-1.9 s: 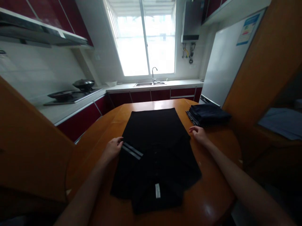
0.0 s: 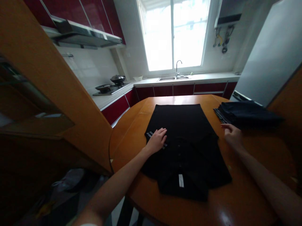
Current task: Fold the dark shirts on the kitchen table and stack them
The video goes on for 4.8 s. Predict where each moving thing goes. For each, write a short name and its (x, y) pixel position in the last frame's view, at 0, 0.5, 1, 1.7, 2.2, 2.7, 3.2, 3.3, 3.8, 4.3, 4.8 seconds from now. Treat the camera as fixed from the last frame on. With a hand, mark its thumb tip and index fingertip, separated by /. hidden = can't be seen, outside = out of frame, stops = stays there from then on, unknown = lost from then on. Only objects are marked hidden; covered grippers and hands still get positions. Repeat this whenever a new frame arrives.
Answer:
black polo shirt: (181, 147) (181, 147) (181, 147) (181, 147) (181, 147) (181, 147) (181, 147) (181, 146) (181, 143) (181, 139) (180, 138)
left hand: (166, 136)/(168, 130) (164, 135)/(160, 128) (168, 139)/(168, 130) (169, 143)/(171, 134) (159, 158)/(164, 147) (153, 167)/(160, 154) (161, 202)/(174, 174) (161, 197)/(174, 175) (164, 181)/(172, 172) (167, 161)/(163, 166) (164, 161)/(168, 154)
right hand: (226, 129)/(220, 126) (224, 129)/(219, 126) (219, 128)/(215, 124) (200, 145)/(195, 135) (212, 174)/(204, 156) (225, 184)/(218, 161) (210, 197)/(194, 175) (210, 197)/(193, 178) (205, 186)/(195, 178) (199, 164)/(195, 158) (199, 163)/(196, 155)

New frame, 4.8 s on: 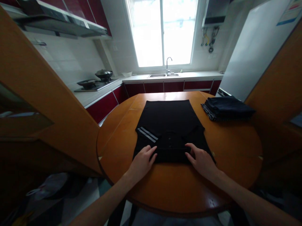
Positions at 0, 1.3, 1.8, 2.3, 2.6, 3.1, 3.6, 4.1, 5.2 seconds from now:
left hand: (156, 153)/(159, 147) (165, 169)/(166, 148) unknown
right hand: (188, 152)/(185, 146) (181, 167)/(179, 149) (181, 166)/(179, 149) (182, 166)/(179, 149) (182, 167)/(179, 148) (188, 159)/(185, 142) (211, 154)/(211, 159) (204, 159)/(205, 164) (182, 162)/(177, 148)

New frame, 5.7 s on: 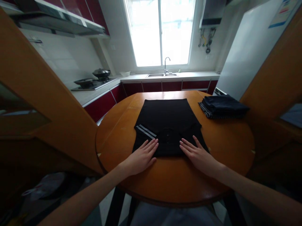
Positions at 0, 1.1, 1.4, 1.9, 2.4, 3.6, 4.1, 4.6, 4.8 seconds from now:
black polo shirt: (168, 129) (168, 126) (168, 127) (168, 126) (168, 122) (167, 121) (167, 117) stops
left hand: (155, 158)/(160, 145) (149, 151)/(161, 145) (148, 151)/(158, 146) (148, 150)/(158, 145) (154, 137)/(152, 139) (149, 134)/(152, 134) (151, 122)/(151, 124) (154, 113)/(152, 115) (154, 113)/(153, 114)
right hand: (189, 153)/(179, 147) (188, 148)/(179, 147) (190, 150)/(180, 146) (191, 149)/(182, 147) (184, 136)/(184, 139) (185, 131)/(184, 132) (184, 121)/(186, 123) (179, 114)/(180, 115) (179, 113)/(180, 114)

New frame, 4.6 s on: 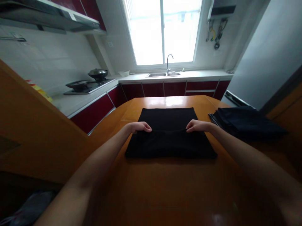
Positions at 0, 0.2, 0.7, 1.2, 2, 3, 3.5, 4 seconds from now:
black polo shirt: (169, 134) (169, 134) (169, 133) (169, 132) (169, 132) (166, 156) (164, 167) (167, 161)
left hand: (153, 133)/(151, 134) (153, 131)/(151, 132) (153, 127)/(152, 127) (171, 139)/(170, 129) (136, 144)/(135, 140) (117, 194)/(117, 193) (188, 148)/(190, 149) (207, 151)/(203, 151)
right hand: (186, 133)/(187, 133) (186, 132)/(186, 132) (185, 128)/(186, 128) (175, 136)/(176, 127) (206, 143)/(205, 141) (227, 179)/(222, 167) (236, 187)/(233, 190) (233, 187)/(230, 190)

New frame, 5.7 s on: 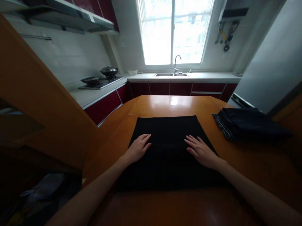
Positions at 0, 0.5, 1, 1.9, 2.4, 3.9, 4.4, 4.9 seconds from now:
left hand: (150, 143)/(151, 137) (143, 144)/(140, 146) (143, 144)/(142, 143) (169, 154)/(171, 141) (172, 159)/(171, 143) (122, 191)/(137, 179) (152, 209)/(158, 181) (138, 215)/(136, 185)
right hand: (188, 149)/(184, 140) (198, 142)/(198, 144) (197, 142)/(198, 140) (183, 148)/(179, 137) (180, 154)/(181, 141) (222, 190)/(212, 176) (196, 207)/(188, 179) (223, 203)/(229, 178)

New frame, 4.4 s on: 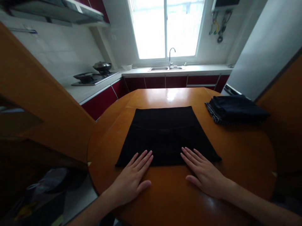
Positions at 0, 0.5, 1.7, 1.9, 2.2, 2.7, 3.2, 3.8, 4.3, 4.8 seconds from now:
black polo shirt: (166, 137) (166, 137) (167, 141) (167, 142) (167, 143) (167, 136) (167, 145) (168, 146) stops
left hand: (151, 180)/(155, 158) (139, 186)/(136, 162) (142, 112)/(140, 109) (141, 110)/(140, 109) (141, 110)/(139, 109) (129, 113)/(129, 113) (121, 147)/(122, 147) (116, 163)/(121, 161) (114, 167)/(121, 166) (165, 139)/(168, 129)
right hand: (187, 175)/(181, 155) (210, 172)/(215, 152) (188, 110)/(189, 108) (186, 109)/(189, 107) (186, 107)/(187, 107) (198, 105)/(198, 106) (211, 140)/(207, 139) (222, 157)/(213, 156) (223, 161)/(212, 160) (177, 136)/(172, 127)

